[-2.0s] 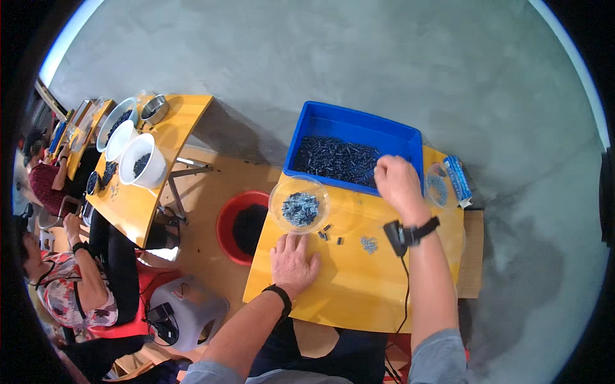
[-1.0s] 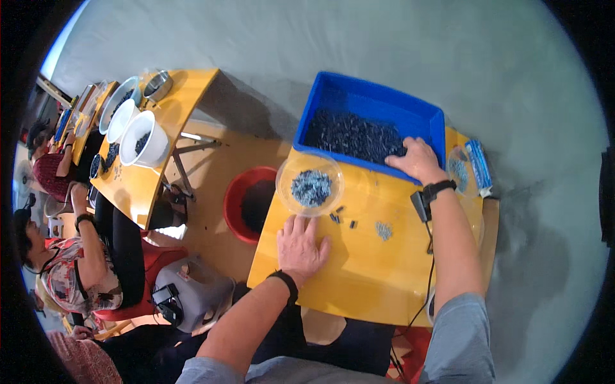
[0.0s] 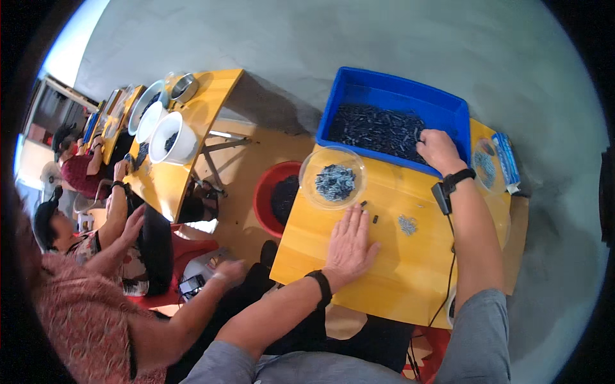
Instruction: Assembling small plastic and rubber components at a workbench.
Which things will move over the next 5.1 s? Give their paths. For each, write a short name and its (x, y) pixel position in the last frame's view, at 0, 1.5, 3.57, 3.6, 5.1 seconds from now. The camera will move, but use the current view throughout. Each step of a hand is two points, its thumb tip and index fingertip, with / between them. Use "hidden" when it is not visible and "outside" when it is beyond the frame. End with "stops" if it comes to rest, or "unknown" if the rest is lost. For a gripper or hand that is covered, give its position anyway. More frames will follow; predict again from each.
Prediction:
handful of black plastic parts: hidden (437, 166) (371, 213) (372, 213) (369, 217)
left hand: (374, 243)/(362, 212) (383, 243)/(360, 205) (385, 228)/(363, 196) (385, 228)/(363, 196) (364, 225)/(361, 204)
right hand: (422, 143)/(425, 144) (439, 138)/(437, 147) (383, 206)/(378, 194) (382, 208)/(378, 193) (391, 203)/(388, 194)

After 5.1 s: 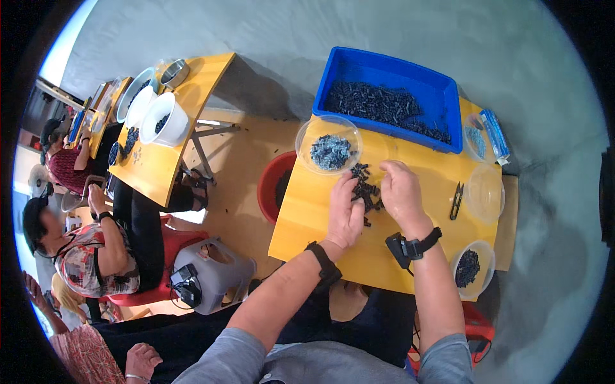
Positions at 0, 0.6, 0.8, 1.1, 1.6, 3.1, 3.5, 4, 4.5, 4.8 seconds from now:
clear bowl of blue and black parts: (329, 147) (329, 147) (329, 147) (327, 148) (315, 155) (326, 148) stops
left hand: (358, 202)/(354, 180) (319, 198)/(306, 187) (301, 169)/(274, 165) (302, 163)/(301, 158) (291, 172)/(298, 165) (296, 186)/(303, 183) (317, 218)/(315, 208) (330, 209)/(328, 205) stops
right hand: (386, 178)/(383, 169) (355, 231)/(364, 229) (359, 224)/(365, 225) (376, 184)/(380, 186) (356, 150)/(356, 146) (411, 163)/(411, 162) (399, 255)/(397, 246) (358, 331)/(355, 325) (412, 165)/(413, 164) (396, 151)/(400, 151)

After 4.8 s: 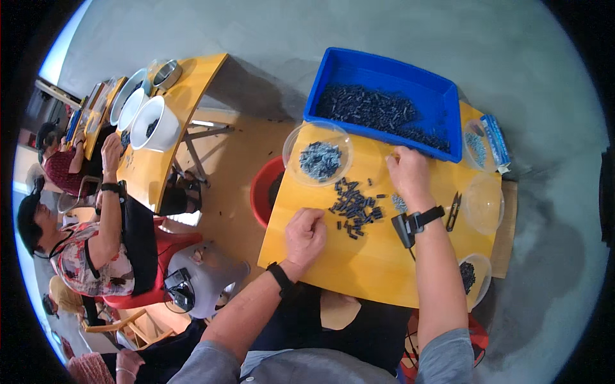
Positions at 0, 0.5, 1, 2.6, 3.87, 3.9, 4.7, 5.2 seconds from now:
small black plastic sleeve: (339, 225) (339, 225) (336, 223) (337, 257) (341, 280) (341, 280) (341, 273) (345, 278)
tiny light blue rubber insert: hidden hidden hidden (361, 257) (350, 273) (350, 273) (352, 263) hidden
left hand: (319, 221)/(321, 216) (328, 227)/(329, 220) (341, 227)/(335, 221) (330, 249)/(340, 241) (345, 270)/(355, 262) (345, 270)/(355, 262) (348, 264)/(354, 262) (350, 267)/(355, 266)
right hand: (391, 158)/(396, 158) (396, 159)/(398, 160) (393, 219)/(391, 217) (368, 256)/(363, 253) (359, 270)/(352, 265) stops

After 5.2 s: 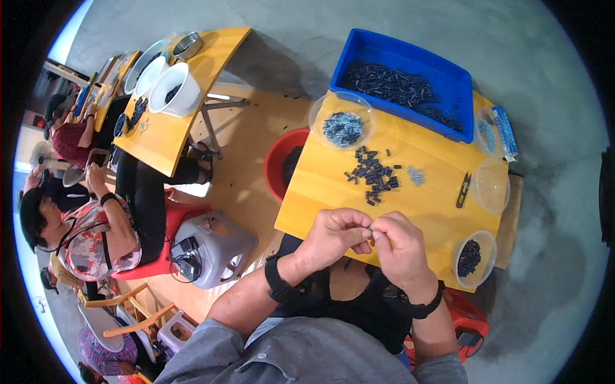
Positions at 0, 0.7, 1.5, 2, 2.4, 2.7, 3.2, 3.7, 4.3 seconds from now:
small black plastic sleeve: (370, 231) (363, 237) (335, 219) (337, 217) (337, 215) (331, 208) (346, 210) (357, 235) (355, 240)
tiny light blue rubber insert: hidden hidden hidden hidden hidden hidden (373, 220) (367, 235) hidden
left hand: (369, 231)/(373, 230) (363, 243)/(362, 231) (335, 224)/(337, 220) (337, 222)/(339, 218) (337, 221)/(339, 216) (333, 213)/(335, 209) (344, 216)/(347, 210) (354, 242)/(358, 235) (353, 246)/(358, 241)
right hand: (378, 230)/(376, 227) (368, 241)/(369, 244) (363, 220)/(364, 218) (352, 184)/(353, 177) (360, 188)/(361, 186) (372, 202)/(373, 201) (377, 219)/(373, 216) (374, 235)/(369, 231) unknown

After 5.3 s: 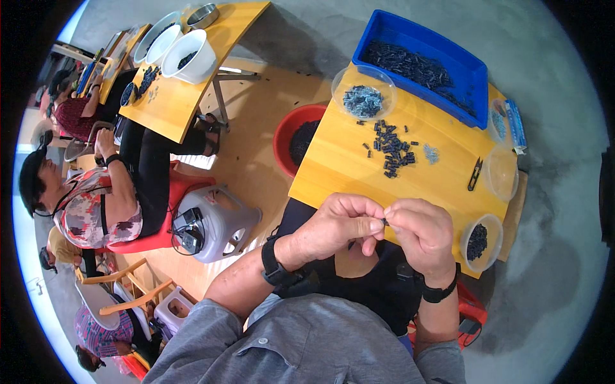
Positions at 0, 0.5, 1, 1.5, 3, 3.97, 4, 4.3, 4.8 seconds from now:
small black plastic sleeve: (384, 222) (392, 220) (399, 219) hidden hidden hidden hidden (506, 179) (506, 179)
left hand: (378, 222)/(386, 221) (392, 236)/(398, 235) (397, 226)/(400, 219) (384, 240)/(394, 233) (370, 234)/(381, 227) (362, 217)/(367, 208) (359, 210)/(363, 203) (347, 186)/(350, 186) (348, 189)/(350, 188)
right hand: (393, 220)/(391, 217) (399, 229)/(398, 226) (424, 209)/(404, 215) (393, 219)/(377, 251) (367, 215)/(369, 245) (459, 218)/(454, 221) (470, 212)/(467, 213) (508, 189)/(508, 191) (491, 255)/(492, 258)

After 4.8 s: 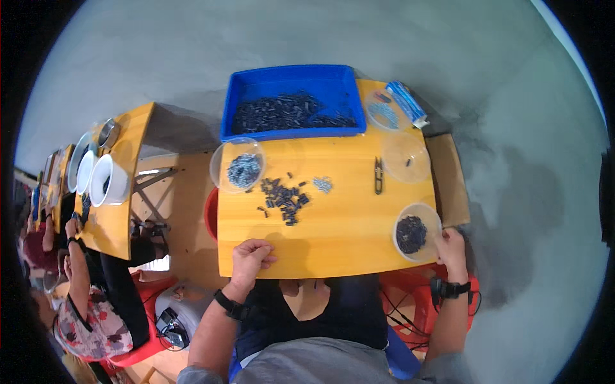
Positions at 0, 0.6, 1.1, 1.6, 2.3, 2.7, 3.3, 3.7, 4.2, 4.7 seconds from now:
translucent bowl of dark parts: (416, 232) (357, 243) (244, 241) stops
small black plastic sleeve: hidden hidden hidden hidden (311, 203) (317, 207) (302, 247) (304, 246) (311, 257) (312, 257)
left hand: (269, 246)/(270, 245) (240, 251)/(239, 246) (209, 252)/(216, 242) (211, 250)/(218, 242) (301, 283)/(302, 274) (305, 282)/(306, 273) (303, 252)/(303, 244) (303, 252)/(303, 246) (310, 260)/(311, 260) (314, 262)/(314, 260)
right hand: (440, 232)/(444, 234) (379, 240)/(376, 242) (267, 236)/(270, 228) (326, 216)/(326, 214) (311, 205)/(314, 200) (318, 213)/(320, 213) (310, 247)/(306, 244) (311, 247)/(307, 247) (332, 196)/(330, 189) (339, 201)/(335, 193)

